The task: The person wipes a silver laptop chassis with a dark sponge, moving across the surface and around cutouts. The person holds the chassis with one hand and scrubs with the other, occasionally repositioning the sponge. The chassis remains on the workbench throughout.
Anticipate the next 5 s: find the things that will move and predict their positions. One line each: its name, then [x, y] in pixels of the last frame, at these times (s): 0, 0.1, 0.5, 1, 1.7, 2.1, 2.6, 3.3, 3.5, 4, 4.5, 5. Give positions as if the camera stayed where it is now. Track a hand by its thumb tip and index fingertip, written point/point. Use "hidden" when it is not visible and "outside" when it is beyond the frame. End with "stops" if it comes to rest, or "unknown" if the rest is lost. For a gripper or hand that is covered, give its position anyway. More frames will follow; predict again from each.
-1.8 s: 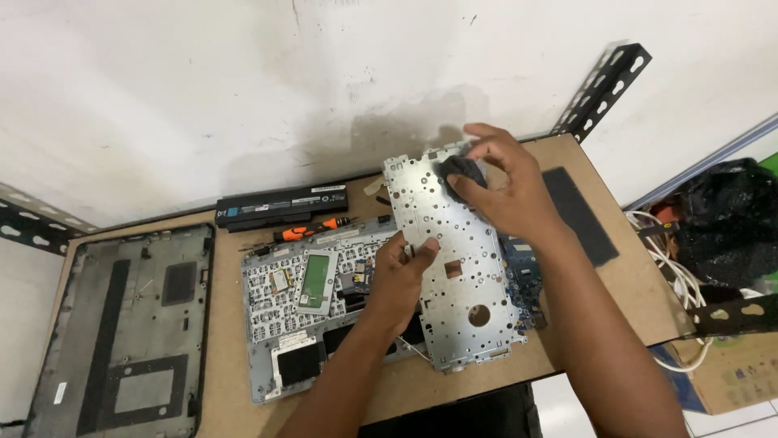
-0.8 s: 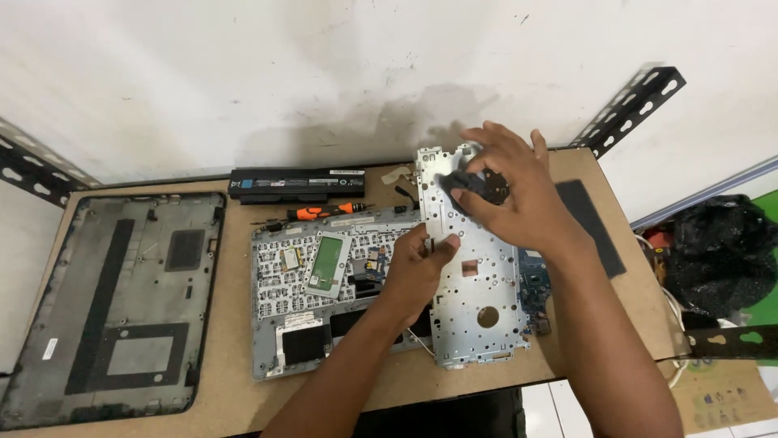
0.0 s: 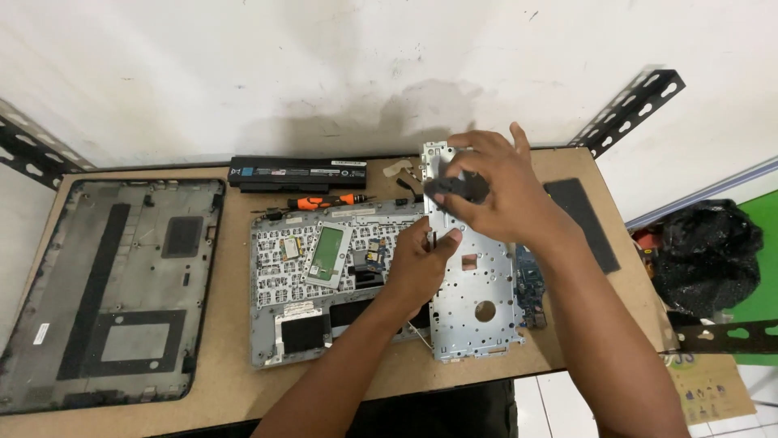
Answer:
silver perforated metal chassis plate: [470, 249] [473, 251] [467, 251] [469, 247] [471, 243] [473, 240] [472, 241] [475, 238] stops
small crumpled dark sponge: [455, 190] [465, 171] [472, 164] [489, 232] [485, 250] [462, 286] [491, 273] [458, 310] [466, 296] [464, 315] [457, 320] [453, 339]
left hand: [449, 235]/[453, 235] [455, 236]/[459, 238] [451, 230]/[457, 226] [447, 224]/[455, 230] [454, 223]/[458, 235] [449, 223]/[453, 235] [444, 216]/[452, 221] [449, 224]/[456, 229] stops
right hand: [444, 197]/[450, 186] [450, 173]/[458, 175] [462, 161]/[476, 160] [483, 229]/[497, 228] [468, 248]/[485, 247] [445, 283]/[461, 286] [488, 270]/[500, 274] [442, 311]/[456, 305] [452, 296]/[467, 292] [451, 317]/[464, 311] [448, 325]/[462, 320] [442, 342]/[455, 337]

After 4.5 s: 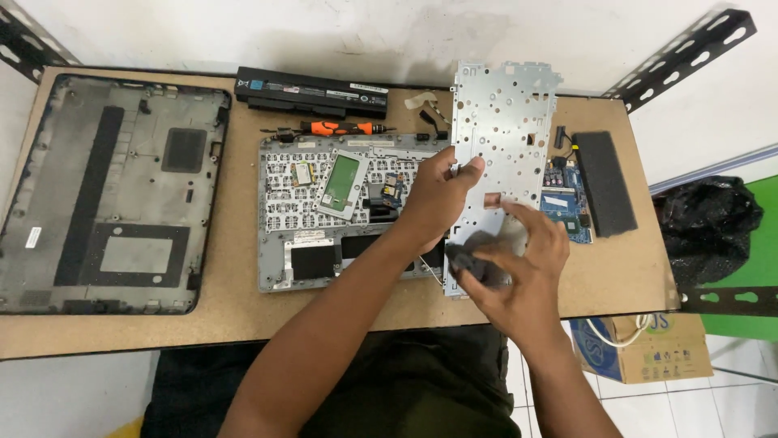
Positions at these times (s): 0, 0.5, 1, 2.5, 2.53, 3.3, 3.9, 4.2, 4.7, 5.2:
small crumpled dark sponge: [470, 263] [465, 281] [467, 280] [475, 285] [473, 285] [521, 249] [486, 285] [494, 278] [473, 276] [472, 266]
left hand: [473, 163]/[479, 167] [473, 163]/[479, 163] [468, 163]/[476, 161] [476, 160]/[445, 178] [476, 159]/[445, 178] [465, 163]/[470, 156] stops
right hand: [461, 267]/[476, 264] [452, 284]/[466, 279] [462, 284]/[475, 277] [469, 303]/[476, 283] [470, 303]/[476, 285] [525, 261]/[533, 245] [493, 296]/[482, 278] [496, 290]/[489, 265] [473, 277]/[454, 264] [468, 269]/[452, 254]

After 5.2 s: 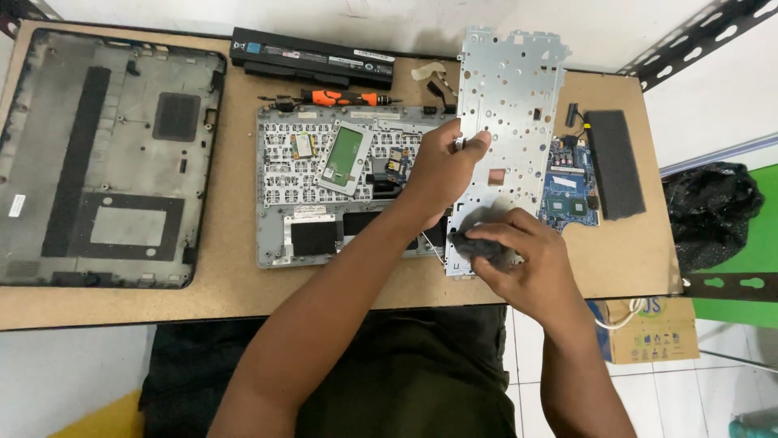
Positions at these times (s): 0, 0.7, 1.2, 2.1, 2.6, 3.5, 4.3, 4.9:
small crumpled dark sponge: [479, 246] [507, 189] [501, 187] [520, 142] [524, 102] [580, 28] [497, 168] [545, 154]
left hand: [476, 135]/[483, 133] [479, 135]/[485, 137] [482, 135]/[486, 128] [488, 121]/[502, 123] [494, 126]/[494, 152] [494, 129]/[462, 158] [485, 111]/[506, 135] [479, 114]/[491, 112]
right hand: [474, 249]/[459, 232] [504, 191]/[503, 172] [487, 193]/[491, 172] [519, 146]/[515, 131] [520, 105]/[528, 89] [569, 34]/[585, 17] [479, 171]/[479, 156] [545, 156]/[550, 139]

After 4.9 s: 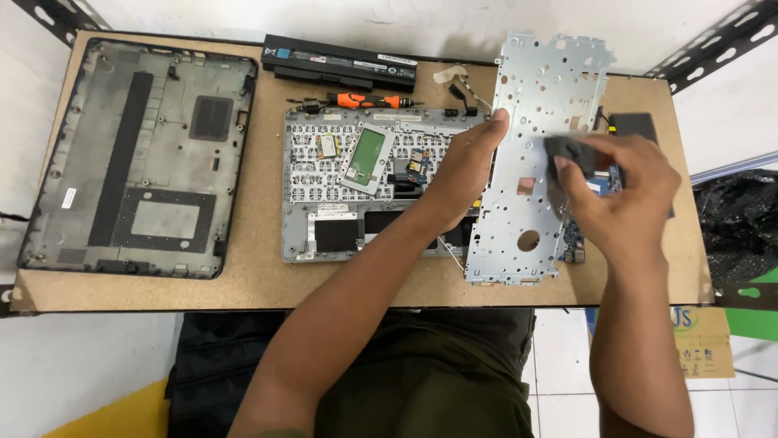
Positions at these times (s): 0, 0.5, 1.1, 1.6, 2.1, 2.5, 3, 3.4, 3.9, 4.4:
small crumpled dark sponge: [569, 156] [552, 228] [545, 201] [545, 201] [552, 211] [497, 268] [550, 247] [555, 197] [569, 202] [578, 196]
left hand: [502, 116]/[514, 114] [493, 104]/[467, 151] [492, 108]/[495, 111] [495, 110]/[500, 110] [492, 106]/[518, 140] [492, 105]/[496, 121] [491, 106]/[494, 114] [490, 111]/[496, 111] stops
right hand: [569, 158]/[574, 141] [542, 236]/[548, 215] [533, 205]/[540, 192] [540, 201]/[545, 190] [544, 208]/[546, 207] [485, 274]/[490, 258] [549, 265]/[553, 241] [555, 201]/[569, 192] [565, 199]/[583, 200] [577, 191]/[592, 192]

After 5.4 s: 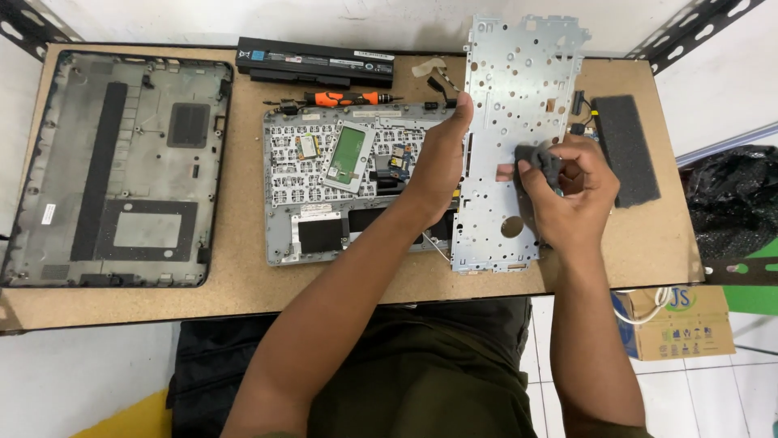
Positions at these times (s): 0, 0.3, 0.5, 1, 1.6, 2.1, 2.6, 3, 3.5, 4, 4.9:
small crumpled dark sponge: [536, 165] [542, 163] [551, 162] [548, 164] [542, 164] [537, 169] [563, 151] [571, 129] [583, 104] [583, 85] [534, 222]
left hand: [474, 95]/[488, 92] [468, 101]/[473, 98] [466, 100]/[468, 100] [478, 91]/[474, 95] unknown
right hand: [529, 158]/[548, 159] [531, 158]/[549, 157] [540, 156]/[555, 154] [536, 159]/[553, 160] [535, 161]/[553, 172] [527, 165]/[551, 176] [558, 154]/[574, 163] [569, 126]/[592, 128] [571, 104]/[589, 103] [567, 83]/[590, 87] [519, 236]/[533, 224]

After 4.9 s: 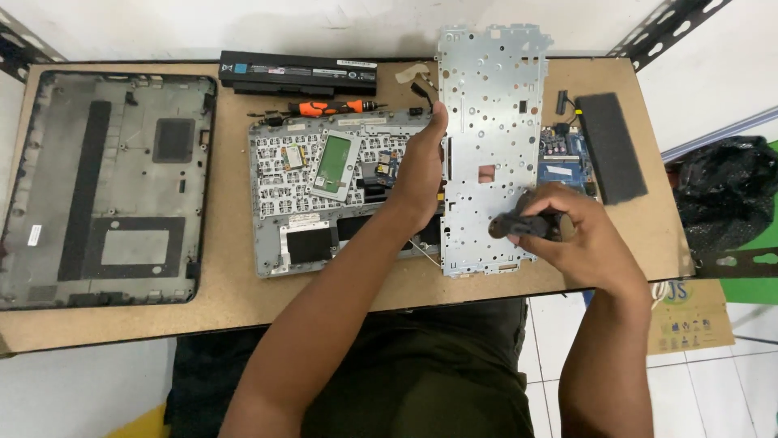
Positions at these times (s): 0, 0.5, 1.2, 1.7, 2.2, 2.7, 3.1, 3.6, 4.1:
small crumpled dark sponge: [523, 225] [539, 223] [540, 219] [542, 225] [538, 229] [536, 234] [543, 210] [505, 197] [512, 190]
left hand: [439, 106]/[448, 111] [437, 105]/[443, 109] [439, 104]/[444, 109] [439, 103]/[443, 111] [441, 103]/[446, 109] [439, 102]/[443, 108] [435, 101]/[442, 103] [437, 100]/[472, 111] [444, 94]/[465, 93]
right hand: [509, 239]/[522, 227] [535, 235]/[543, 224] [537, 230]/[537, 218] [541, 235]/[545, 218] [535, 238]/[541, 238] [528, 243]/[542, 241] [538, 214]/[562, 208] [500, 201]/[516, 186] [503, 186]/[522, 181]

